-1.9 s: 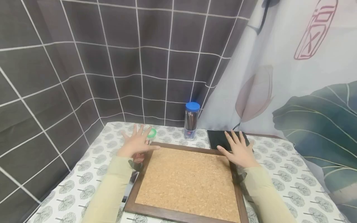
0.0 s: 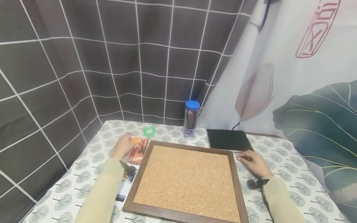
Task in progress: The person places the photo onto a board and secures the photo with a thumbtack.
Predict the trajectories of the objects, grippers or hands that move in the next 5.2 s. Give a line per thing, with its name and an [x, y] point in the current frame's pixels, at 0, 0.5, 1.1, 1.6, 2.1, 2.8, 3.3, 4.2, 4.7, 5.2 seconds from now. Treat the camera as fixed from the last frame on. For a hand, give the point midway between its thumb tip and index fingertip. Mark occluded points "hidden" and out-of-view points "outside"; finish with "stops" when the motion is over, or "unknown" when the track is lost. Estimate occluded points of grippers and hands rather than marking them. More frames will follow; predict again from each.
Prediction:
orange dog photo: [137, 151] [135, 147] [138, 135] [156, 140] [167, 151] [166, 162] stops
small thumbtack: hidden hidden hidden hidden hidden hidden hidden [218, 144] [180, 139] [169, 149]
left hand: [133, 139] [132, 132] [129, 122] [149, 127] [162, 138] [166, 148] [165, 151] stops
right hand: [240, 158] [239, 159] [241, 156] [242, 156] [242, 156] [241, 157] [241, 156] [221, 144] [183, 140] [171, 149]

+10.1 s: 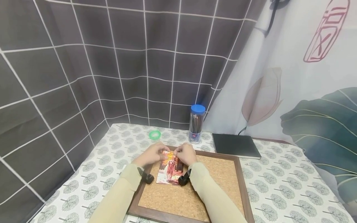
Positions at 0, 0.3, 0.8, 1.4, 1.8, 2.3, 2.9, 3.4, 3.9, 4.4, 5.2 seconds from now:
white photo with yellow figure: hidden hidden hidden hidden hidden hidden hidden [125, 184] [125, 184] [124, 181] [175, 152]
left hand: [170, 156] [170, 156] [170, 156] [170, 156] [170, 156] [171, 156] [171, 156] [141, 151] [130, 171] [129, 165] [172, 136]
right hand: [177, 155] [177, 155] [177, 154] [177, 154] [178, 153] [233, 150] [249, 161] stops

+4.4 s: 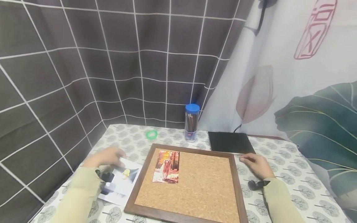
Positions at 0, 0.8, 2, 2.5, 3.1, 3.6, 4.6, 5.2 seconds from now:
white photo with yellow figure: [121, 181] [170, 151] [196, 170] stops
small thumbtack: hidden hidden hidden [237, 155] [206, 145] [198, 153] [196, 156] [196, 156]
left hand: [125, 165] [167, 136] [194, 156] stops
right hand: [244, 158] [242, 160] [244, 158] [240, 156] [208, 147] [201, 154] [199, 158] [199, 158]

